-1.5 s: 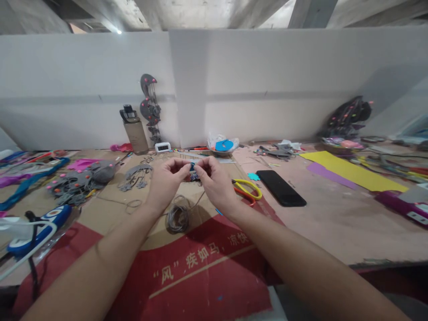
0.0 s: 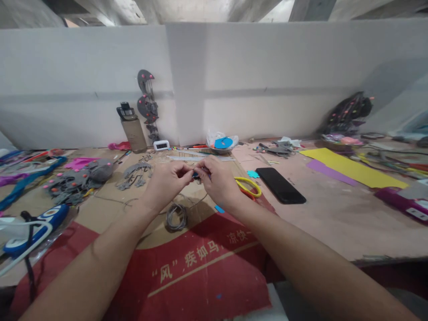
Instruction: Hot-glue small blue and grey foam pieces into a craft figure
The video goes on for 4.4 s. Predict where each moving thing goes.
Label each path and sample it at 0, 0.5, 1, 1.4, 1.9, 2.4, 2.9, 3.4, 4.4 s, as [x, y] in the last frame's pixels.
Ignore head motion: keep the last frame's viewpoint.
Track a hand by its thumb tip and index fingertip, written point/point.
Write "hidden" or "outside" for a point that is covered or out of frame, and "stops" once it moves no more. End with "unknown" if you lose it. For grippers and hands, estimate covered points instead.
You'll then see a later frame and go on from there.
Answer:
small blue foam piece: [195, 173] [193, 172] [193, 171] [195, 172] [195, 175] [193, 170] [189, 167] [135, 140] [151, 146]
left hand: [193, 172]/[196, 177] [194, 168]/[195, 170] [195, 167]/[194, 170] [197, 168]/[197, 171] [197, 172]/[197, 174] [194, 166]/[194, 170] [190, 162]/[187, 165] [132, 137]/[129, 140] [148, 143]/[147, 145]

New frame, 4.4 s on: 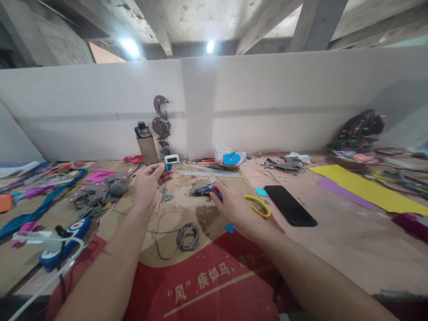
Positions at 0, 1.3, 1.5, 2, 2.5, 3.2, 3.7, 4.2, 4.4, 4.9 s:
small blue foam piece: [169, 167] [181, 174] [182, 174] [184, 175] [184, 176] [184, 175] [183, 174] [184, 172] stops
blue hot glue gun: [209, 191] [212, 178] [210, 179] [208, 181] [208, 182] [209, 182] [209, 182] [212, 179] [211, 180] [215, 177]
left hand: [166, 165]/[164, 166] [179, 172]/[178, 174] stops
right hand: [212, 193]/[211, 192] [210, 192]/[208, 184] [210, 192]/[208, 184] [209, 193]/[208, 184] [208, 194]/[207, 185] [209, 194]/[208, 185] [209, 195]/[209, 186] [211, 191]/[209, 181] stops

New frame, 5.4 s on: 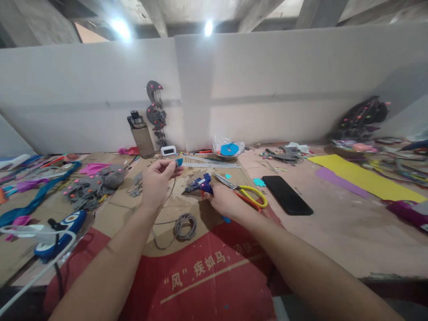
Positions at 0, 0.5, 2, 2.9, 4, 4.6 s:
small blue foam piece: [179, 162] hidden [192, 174] [197, 179] [183, 169] [148, 156]
blue hot glue gun: [201, 185] hidden [192, 190] stops
coiled grey cord: [185, 226] [183, 228] [185, 228] [184, 227] [183, 227] [163, 223]
left hand: [176, 161]/[176, 162] [188, 176]/[191, 172] [190, 172]/[189, 173] [197, 177]/[197, 175] [182, 169]/[184, 170] [146, 154]/[145, 155]
right hand: [207, 192]/[209, 192] [189, 177]/[196, 172] [198, 171]/[197, 171] [202, 175]/[201, 179] [194, 183]/[192, 177] [168, 230]/[158, 229]

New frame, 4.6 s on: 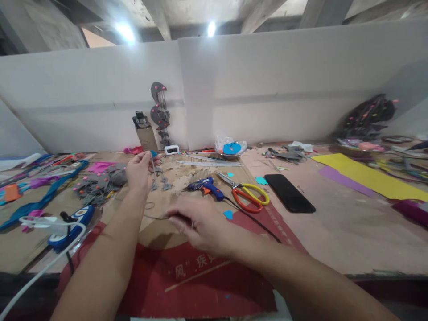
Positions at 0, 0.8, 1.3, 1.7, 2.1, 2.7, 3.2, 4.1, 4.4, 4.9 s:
small blue foam piece: [153, 154] [170, 156] [173, 158] [174, 157] stops
blue hot glue gun: [205, 186] [201, 185] [209, 155] [201, 162] stops
coiled grey cord: [167, 217] [187, 223] stops
left hand: [151, 151]/[150, 153] [168, 154]/[168, 155] [172, 156]/[173, 156] [172, 155]/[173, 156] stops
right hand: [172, 221]/[163, 220] [210, 193]/[212, 187] [208, 172]/[207, 159] [202, 177]/[200, 168] stops

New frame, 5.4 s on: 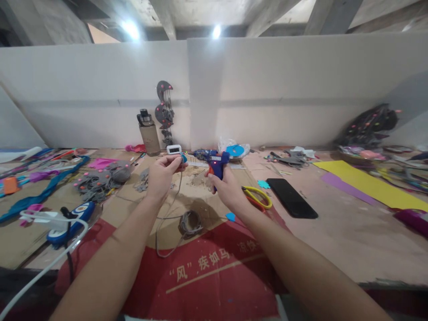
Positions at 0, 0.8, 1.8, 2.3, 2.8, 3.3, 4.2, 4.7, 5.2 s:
small blue foam piece: [184, 158] [197, 168] [201, 173] [202, 175] [207, 173] [205, 175] [205, 177] [203, 181] [202, 181]
blue hot glue gun: [213, 160] hidden [213, 189] stops
left hand: [182, 157]/[183, 157] [195, 169]/[197, 167] [200, 171]/[200, 172] [202, 174]/[202, 174] [199, 166]/[202, 167] [206, 174]/[205, 173] [205, 177]/[206, 172] [204, 180]/[206, 178] [203, 180]/[204, 181]
right hand: [210, 174]/[210, 166] [199, 173]/[204, 168] [206, 169]/[205, 171] [205, 171]/[205, 173] [212, 167]/[214, 172] [209, 170]/[210, 175] [207, 173]/[208, 175] [205, 178]/[205, 179] [204, 177]/[203, 179]

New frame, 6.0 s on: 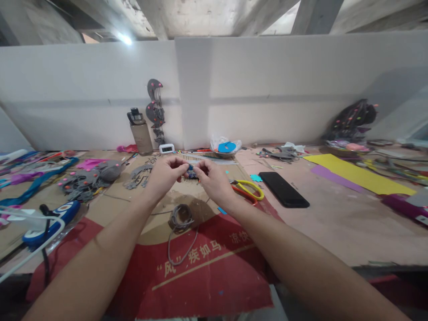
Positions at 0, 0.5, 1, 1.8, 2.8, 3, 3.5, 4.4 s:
small blue foam piece: [191, 167] [181, 159] [162, 145] [167, 146] [169, 151] stops
blue hot glue gun: [191, 175] [191, 175] [197, 175] [199, 145] [191, 153] stops
left hand: [190, 165]/[190, 166] [180, 157]/[179, 158] [158, 144]/[157, 143] [164, 146]/[163, 147] [169, 148]/[168, 150] stops
right hand: [195, 167]/[196, 172] [190, 171]/[188, 176] [204, 174]/[208, 176] [201, 167]/[198, 153] [193, 170]/[191, 160] [194, 169]/[191, 158] stops

